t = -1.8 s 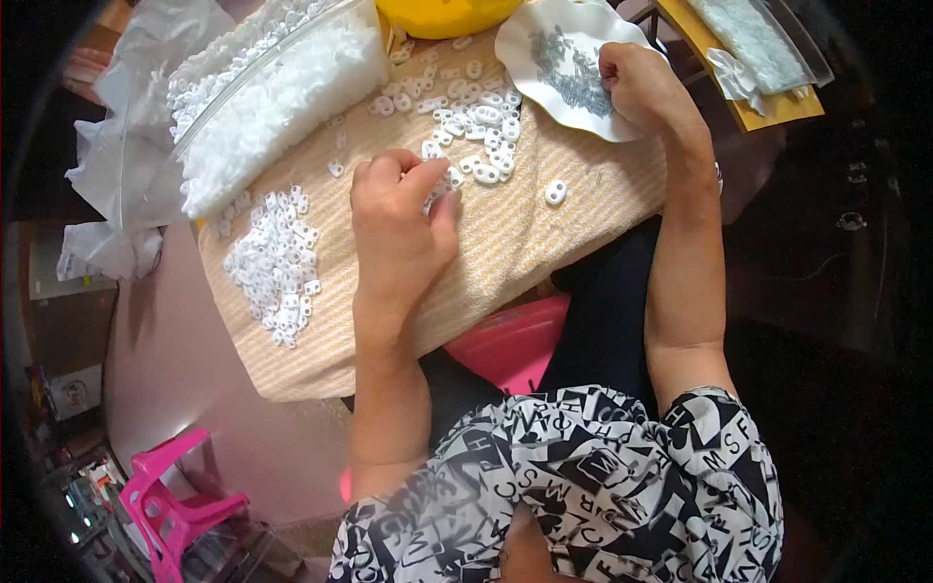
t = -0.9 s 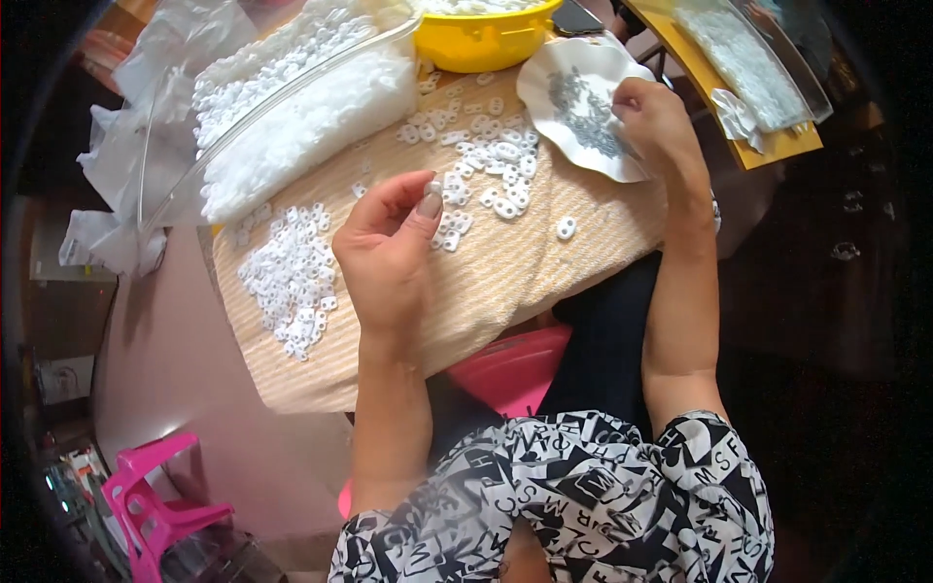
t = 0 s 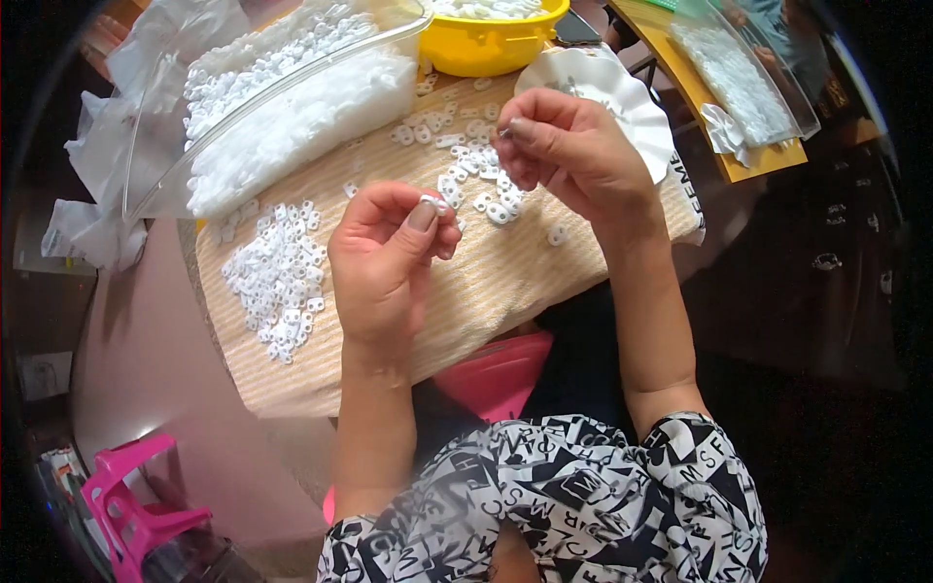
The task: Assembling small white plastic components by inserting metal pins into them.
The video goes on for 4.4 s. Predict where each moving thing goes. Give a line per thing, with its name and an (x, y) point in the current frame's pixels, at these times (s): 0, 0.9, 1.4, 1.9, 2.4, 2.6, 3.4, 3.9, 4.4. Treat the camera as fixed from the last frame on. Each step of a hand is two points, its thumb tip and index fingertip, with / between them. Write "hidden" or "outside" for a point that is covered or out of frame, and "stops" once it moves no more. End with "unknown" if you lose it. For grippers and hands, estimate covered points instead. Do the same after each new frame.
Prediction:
small white two-hole plastic insert: (433, 203) (413, 204) stops
right hand: (520, 120)/(507, 127) (627, 120)/(618, 103) (591, 113)/(589, 106) (600, 98)/(602, 105) (602, 109)/(597, 107) (617, 121)/(604, 108) (605, 116)/(590, 101) (597, 105)/(587, 100) (601, 108)/(601, 108)

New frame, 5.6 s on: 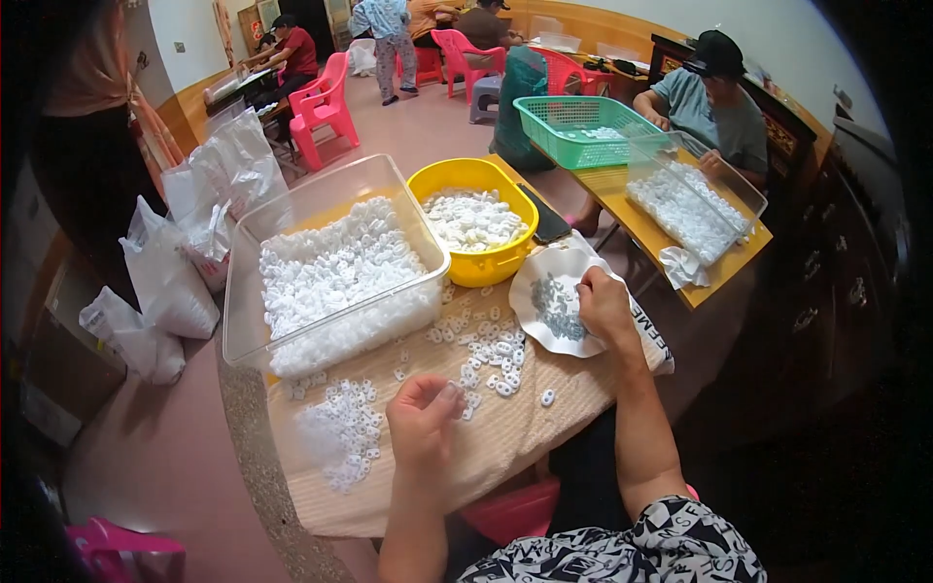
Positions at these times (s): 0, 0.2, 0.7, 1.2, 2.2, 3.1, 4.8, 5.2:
small metal spring pin: hidden hidden hidden (577, 288) (464, 353) (456, 377) stops
right hand: (586, 285)/(587, 285) (585, 287)/(587, 287) (575, 275)/(571, 280) (584, 288)/(571, 281) (475, 351)/(471, 361) (459, 370)/(458, 376) stops

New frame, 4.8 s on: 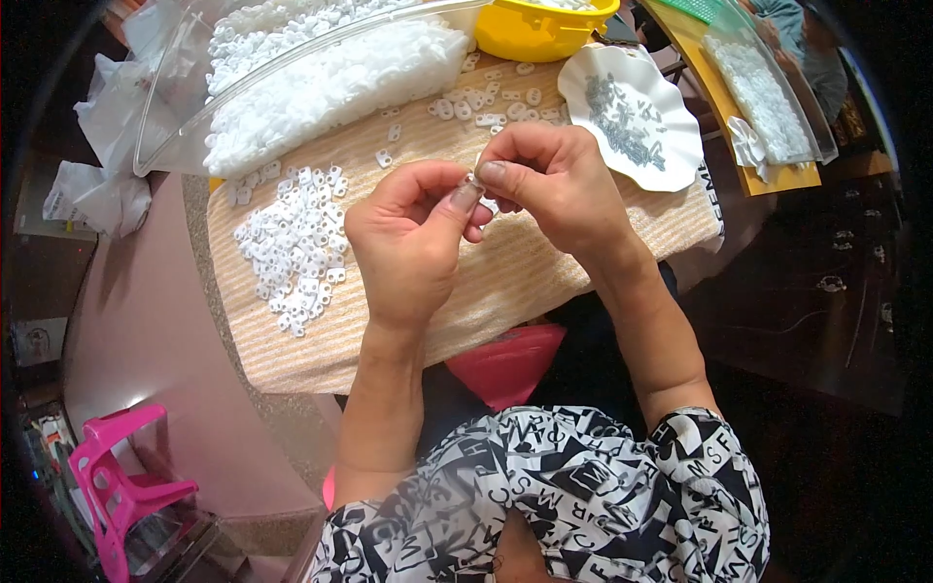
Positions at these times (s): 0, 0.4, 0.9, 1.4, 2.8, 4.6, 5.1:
small white two-hole plastic insert: (472, 181) (464, 170) (468, 172) (388, 153) (429, 161) (458, 168) (460, 171)
small metal spring pin: (475, 165) (468, 162) (473, 163) (396, 139) hidden hidden hidden
white oval plastic shell: hidden hidden hidden hidden (508, 149) (472, 156) (488, 143)
left hand: (469, 183)/(471, 173) (459, 175)/(459, 164) (463, 177)/(463, 161) (390, 163)/(381, 142) (423, 171)/(421, 150) (449, 176)/(453, 155) (454, 178)/(455, 158)
right hand: (482, 170)/(480, 179) (486, 163)/(478, 171) (486, 163)/(480, 167) (528, 130)/(521, 133) (519, 141)/(510, 141) (476, 165)/(452, 141) (498, 153)/(486, 131)

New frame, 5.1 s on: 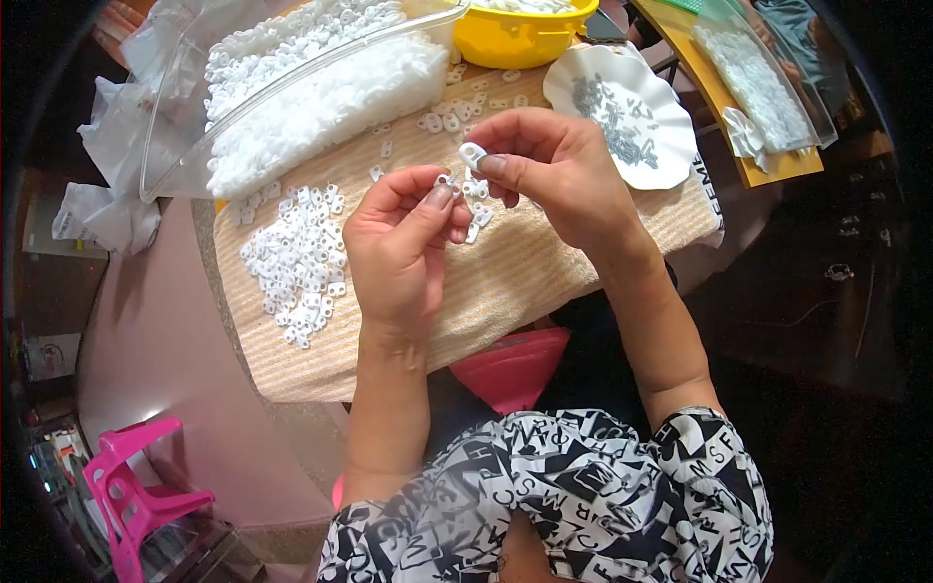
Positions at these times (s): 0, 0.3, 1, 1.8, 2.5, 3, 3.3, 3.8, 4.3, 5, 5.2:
small white two-hole plastic insert: (448, 184) (452, 185) (449, 189) (463, 207) (456, 199) (464, 177) hidden hidden hidden hidden hidden
white oval plastic shell: (472, 154) (470, 162) (454, 177) (465, 201) (458, 193) (468, 171) hidden hidden hidden hidden hidden
left hand: (441, 191)/(441, 172) (447, 191)/(447, 172) (452, 193)/(443, 166) (470, 218)/(457, 174) (469, 207)/(452, 181) (471, 194)/(453, 145) (448, 196)/(434, 169) (451, 202)/(448, 179) (435, 209)/(434, 191) (488, 193)/(502, 176) (492, 192)/(502, 187)
right hand: (482, 164)/(470, 143) (480, 171)/(466, 147) (471, 180)/(455, 169) (476, 193)/(469, 190) (473, 189)/(461, 188) (481, 166)/(466, 160) (562, 15)/(563, 10) (670, 97)/(661, 83) (655, 125)/(654, 119) (646, 84)/(643, 83) (620, 73)/(616, 71)

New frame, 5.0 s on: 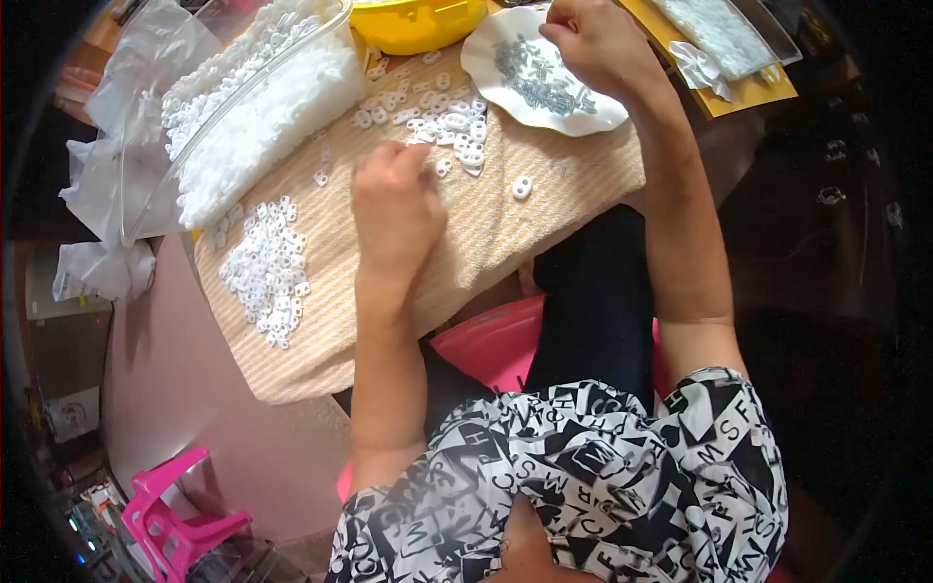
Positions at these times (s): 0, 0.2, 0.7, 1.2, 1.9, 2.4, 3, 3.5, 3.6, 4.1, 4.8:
small white two-hole plastic insert: hidden hidden hidden (401, 178) (394, 177) (374, 174) (384, 169) stops
left hand: (425, 173)/(435, 154) (431, 171)/(438, 164) (409, 181)/(406, 174) (402, 183)/(395, 178) (396, 182)/(386, 178) (375, 180)/(363, 165) (375, 179)/(373, 161) stops
right hand: (561, 30)/(560, 31) (530, 26)/(528, 26) (566, 49)/(562, 45) (578, 58)/(571, 48) (587, 66)/(577, 56) (586, 53)/(579, 46) (400, 126)/(390, 135) (391, 141)/(382, 145) (392, 139)/(385, 142) (391, 142)/(389, 148) (387, 150)/(387, 157)

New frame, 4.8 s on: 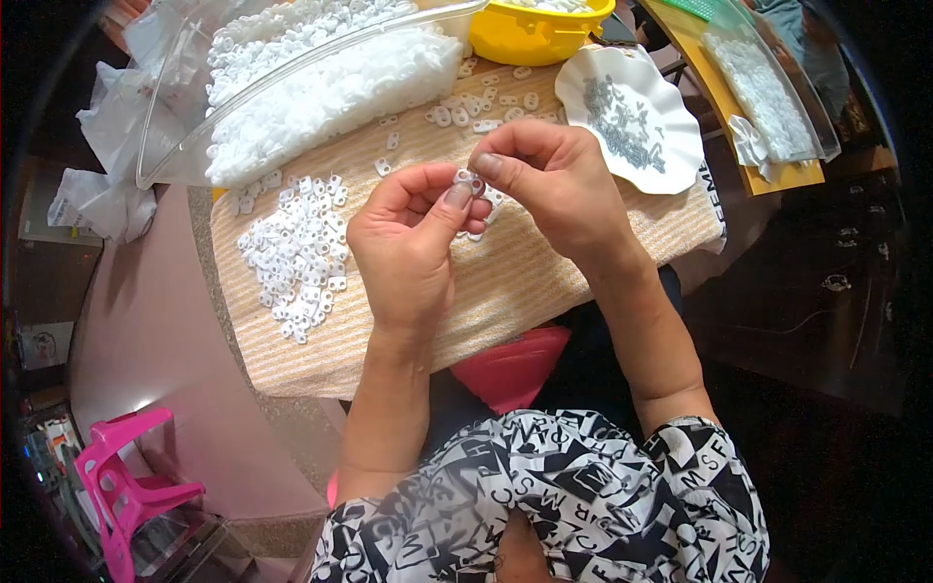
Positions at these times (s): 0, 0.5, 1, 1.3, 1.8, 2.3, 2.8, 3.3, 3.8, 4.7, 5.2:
small white two-hole plastic insert: (468, 181) (452, 181) (450, 174) (456, 174) (401, 168) (415, 171) (456, 178) (463, 183) (466, 183) (471, 189) (471, 198)
white oval plastic shell: hidden hidden hidden hidden hidden hidden (483, 174) (490, 155) (481, 162) (477, 177) (473, 189)
left hand: (459, 187)/(456, 169) (448, 184)/(448, 177) (445, 179)/(440, 168) (446, 177)/(441, 162) (397, 178)/(393, 160) (412, 182)/(406, 164) (449, 183)/(448, 169) (455, 187)/(454, 171) (459, 188)/(457, 172) (478, 202)/(462, 147) (478, 206)/(468, 165)
right hand: (480, 160)/(474, 166) (467, 170)/(460, 179) (471, 161)/(463, 164) (491, 143)/(482, 134) (577, 140)/(571, 128) (546, 144)/(539, 131) (490, 183)/(482, 167) (504, 156)/(492, 143) (495, 166)/(486, 155) (494, 173)/(488, 173) (489, 188)/(487, 187)

